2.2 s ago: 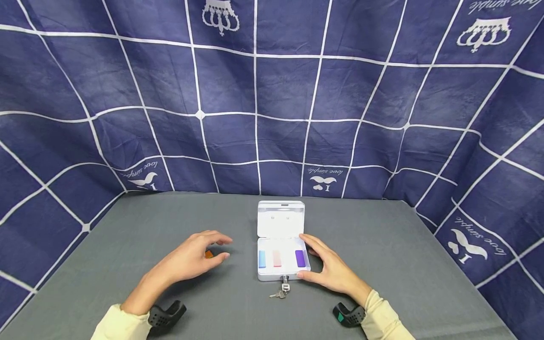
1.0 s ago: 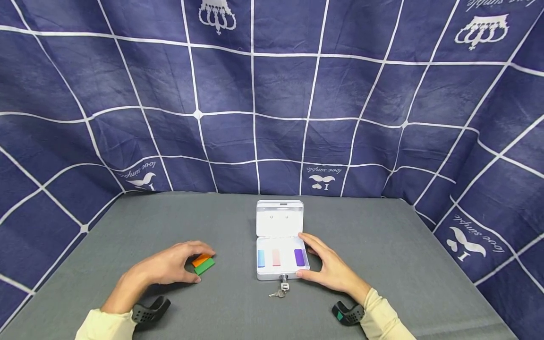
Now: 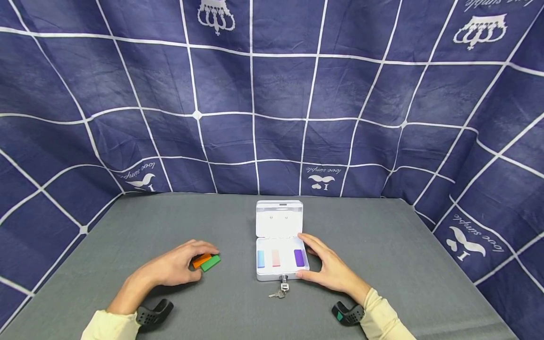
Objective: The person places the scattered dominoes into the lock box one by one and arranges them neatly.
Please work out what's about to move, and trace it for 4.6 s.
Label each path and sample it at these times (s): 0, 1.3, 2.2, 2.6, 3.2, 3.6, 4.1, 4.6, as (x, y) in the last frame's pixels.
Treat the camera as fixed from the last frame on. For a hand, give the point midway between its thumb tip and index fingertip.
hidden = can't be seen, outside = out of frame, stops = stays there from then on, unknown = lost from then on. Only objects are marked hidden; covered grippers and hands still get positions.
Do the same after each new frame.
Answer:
green domino: (211, 263) (218, 261) (236, 247) (247, 246) (263, 244) (273, 245) (285, 253) (288, 256)
left hand: (205, 266) (214, 265) (234, 251) (245, 249) (262, 248) (271, 250) (283, 257) (287, 260)

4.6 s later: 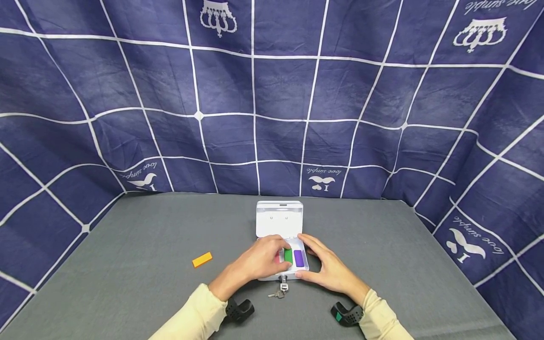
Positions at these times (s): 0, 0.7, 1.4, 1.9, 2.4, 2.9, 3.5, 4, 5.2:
left hand: (287, 261) (289, 262) (291, 264) (291, 264) (291, 262) (286, 256) (268, 244) (251, 241) (214, 257)

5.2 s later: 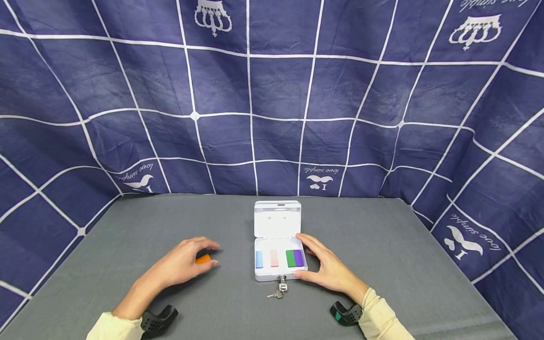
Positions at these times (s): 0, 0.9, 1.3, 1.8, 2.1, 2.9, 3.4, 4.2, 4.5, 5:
orange domino: (202, 260) (200, 262) (198, 264) (196, 265) (196, 265) (198, 265) (200, 261) (217, 247) (225, 244) (238, 239)
left hand: (212, 258) (208, 265) (203, 270) (195, 274) (194, 272) (195, 272) (198, 267) (215, 252) (223, 248) (237, 243)

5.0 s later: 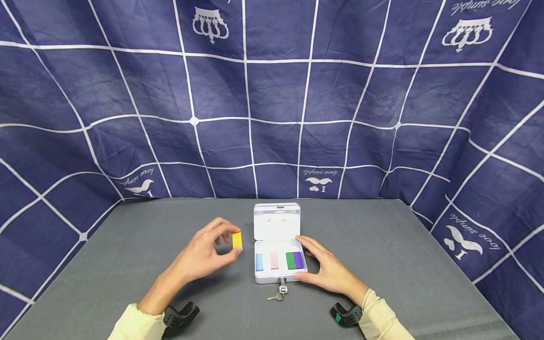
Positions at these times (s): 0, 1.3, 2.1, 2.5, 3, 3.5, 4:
orange domino: (237, 241) (269, 244) (281, 256) (283, 259) stops
left hand: (236, 245) (268, 248) (279, 260) (281, 264) stops

